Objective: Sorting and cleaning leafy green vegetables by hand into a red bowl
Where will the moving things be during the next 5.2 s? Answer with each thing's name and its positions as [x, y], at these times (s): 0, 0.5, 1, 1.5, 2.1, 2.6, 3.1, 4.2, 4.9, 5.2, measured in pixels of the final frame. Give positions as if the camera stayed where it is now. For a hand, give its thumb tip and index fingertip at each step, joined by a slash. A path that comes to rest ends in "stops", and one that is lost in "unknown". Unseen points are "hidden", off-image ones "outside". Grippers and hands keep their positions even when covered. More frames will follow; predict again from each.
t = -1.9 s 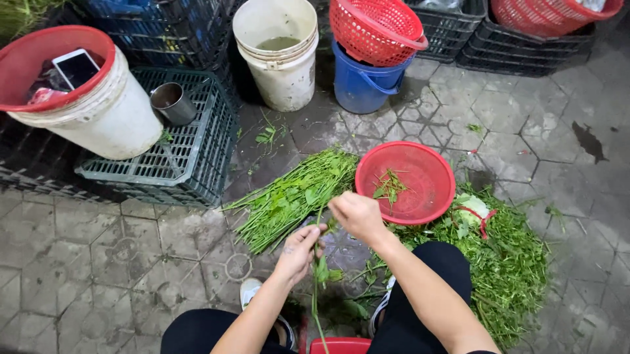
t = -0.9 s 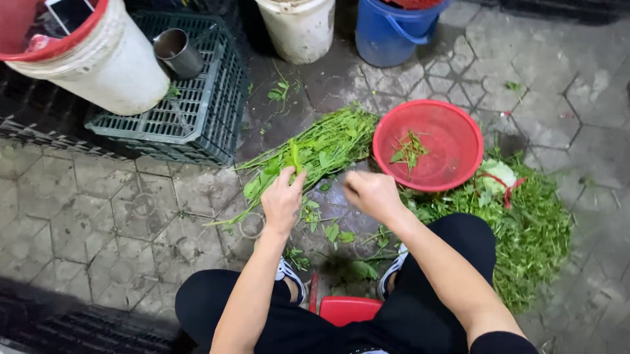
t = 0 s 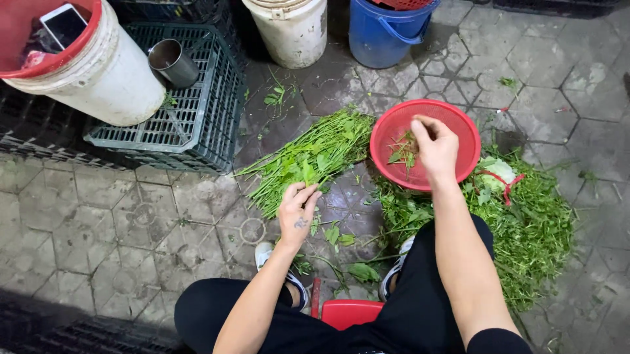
leafy green vegetable stem: [308, 181] [323, 174] [331, 179] [272, 169] [321, 183] [326, 184] [359, 236] hidden hidden hidden
left hand: [319, 193]/[317, 186] [319, 193]/[311, 174] [335, 201]/[336, 197] [279, 177]/[280, 175] [314, 195]/[314, 189] [331, 202]/[330, 197] [365, 256]/[360, 235] [336, 275]/[331, 273] [314, 192]/[311, 188] [290, 166]/[289, 165]
right hand: [408, 128]/[416, 116] [338, 175]/[333, 168] [348, 165]/[347, 164] [334, 259]/[330, 262] [339, 181]/[337, 177] [341, 174]/[340, 172] [426, 138]/[439, 121] [365, 208]/[360, 201] [370, 226]/[365, 214] [370, 183]/[366, 165]

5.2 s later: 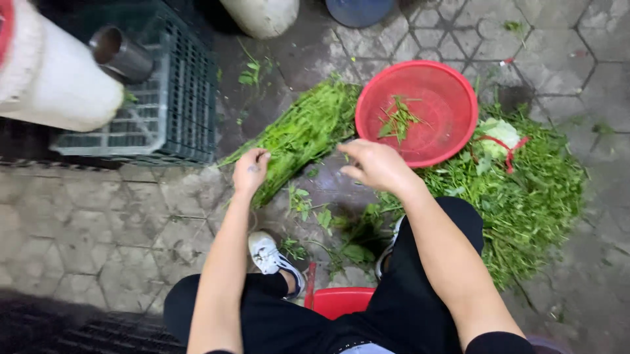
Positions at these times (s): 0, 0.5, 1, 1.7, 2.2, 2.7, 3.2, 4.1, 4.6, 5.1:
leafy green vegetable stem: [281, 152] [251, 139] [298, 166] [289, 159] [289, 161] [297, 153] [271, 145] [298, 184] [254, 188] [269, 197]
left hand: [266, 153]/[266, 151] [209, 182]/[218, 173] [264, 190]/[271, 185] [267, 189]/[271, 174] [263, 189]/[266, 175] [271, 192]/[275, 176] [257, 188]/[261, 173] [290, 191]/[288, 178] [233, 203]/[228, 188] [281, 207]/[274, 188]
right hand: [343, 172]/[338, 151] [329, 159]/[326, 144] [273, 178]/[272, 176] [282, 177]/[281, 173] [288, 187]/[284, 181] [301, 155]/[300, 153] [428, 88]/[460, 82] [283, 219]/[289, 215] [336, 147]/[335, 128] [287, 203]/[284, 197]

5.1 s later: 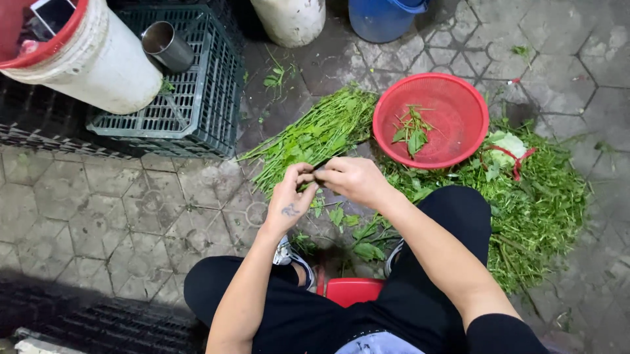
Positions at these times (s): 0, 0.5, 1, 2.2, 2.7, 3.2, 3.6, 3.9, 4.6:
leafy green vegetable stem: [307, 175] [301, 187] [339, 162] [332, 198] [271, 167] [246, 138] [272, 154] [278, 186] [333, 170]
left hand: [316, 186]/[311, 168] [317, 190]/[320, 184] [327, 188]/[330, 182] [331, 190]/[335, 186] [248, 145]/[258, 150] [247, 147]/[250, 143] [290, 160]/[290, 151] [319, 174]/[321, 165] [331, 182]/[330, 176]
right hand: [323, 181]/[322, 175] [338, 182]/[336, 181] [369, 131]/[369, 127] [329, 165]/[336, 169] [324, 229]/[326, 225] [359, 202]/[358, 201] [352, 160]/[362, 160] [336, 171]/[330, 164] [336, 154]/[334, 152]

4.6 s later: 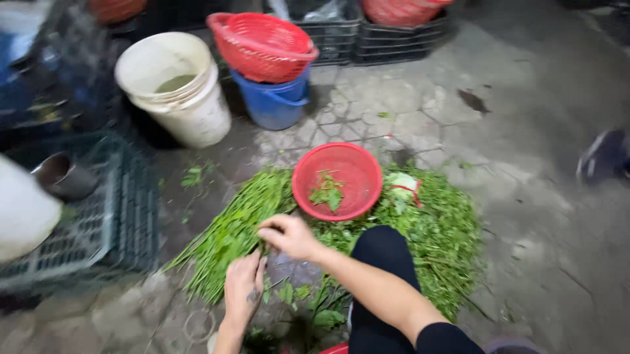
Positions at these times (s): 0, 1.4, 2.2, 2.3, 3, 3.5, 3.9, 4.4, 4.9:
leafy green vegetable stem: [262, 248] [269, 250] [201, 258] [222, 256] [260, 252] [263, 244] [258, 243] [288, 268] [288, 257]
left hand: [263, 260]/[261, 254] [271, 259]/[274, 252] [213, 252]/[215, 255] [238, 258]/[237, 268] [256, 258]/[256, 255] [262, 252]/[263, 247] [256, 255]/[257, 251] [292, 271]/[289, 265] [242, 271]/[245, 267]
right hand: [259, 232]/[258, 231] [266, 233]/[273, 240] [285, 266]/[277, 250] [282, 260]/[266, 247] [269, 251]/[263, 249] [267, 230]/[266, 231] [264, 238]/[263, 237] [311, 164]/[313, 163] [302, 212]/[298, 196]

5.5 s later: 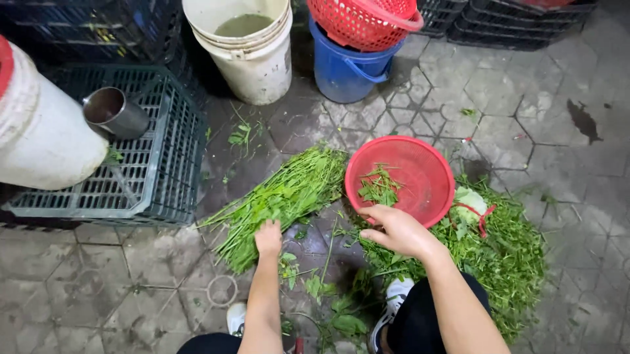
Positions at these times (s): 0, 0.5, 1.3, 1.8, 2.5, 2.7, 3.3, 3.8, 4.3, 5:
long leafy green vegetable stem: hidden [281, 201] [280, 187] [310, 210] [256, 235] [252, 238] [301, 243] [293, 248] [308, 241] [260, 245]
left hand: [277, 226]/[277, 225] [273, 203]/[272, 203] [223, 250]/[231, 239] [287, 234]/[292, 234] [263, 242]/[264, 234] [270, 243]/[272, 232] [305, 247]/[307, 235] [303, 248]/[307, 236] [311, 244]/[317, 236] [285, 235]/[285, 224]
right hand: [362, 237]/[358, 214] [348, 241]/[342, 217] [397, 152]/[374, 144] [369, 167]/[344, 165] [340, 233]/[343, 221] [320, 231]/[315, 218] [320, 208]/[318, 202] [380, 187]/[394, 164] [317, 224]/[318, 224] [335, 242]/[339, 232]

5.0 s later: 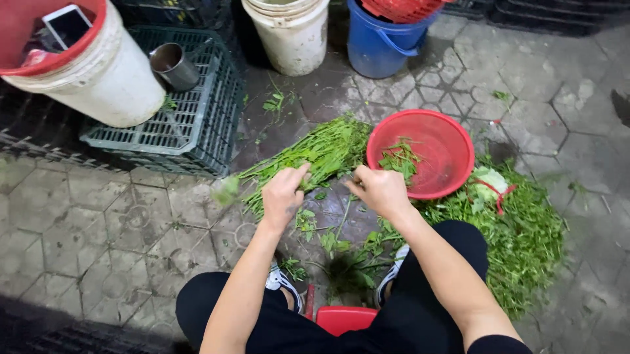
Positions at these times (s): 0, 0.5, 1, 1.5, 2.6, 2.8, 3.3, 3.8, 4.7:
long leafy green vegetable stem: [285, 183] [294, 187] [305, 185] [293, 197] [295, 178] [289, 178] [317, 186] [322, 189] [326, 185]
left hand: [308, 177]/[308, 168] [322, 197]/[317, 167] [312, 190]/[314, 183] [314, 191]/[316, 184] [296, 175]/[298, 174] [291, 176]/[291, 176] [319, 192]/[317, 189] stops
right hand: [351, 189]/[355, 179] [339, 176]/[339, 174] [343, 174]/[343, 167] [420, 127]/[422, 125] [330, 235]/[332, 233] [339, 244]/[339, 241] [328, 180]/[323, 178] [333, 187]/[334, 183] [336, 172]/[336, 171]

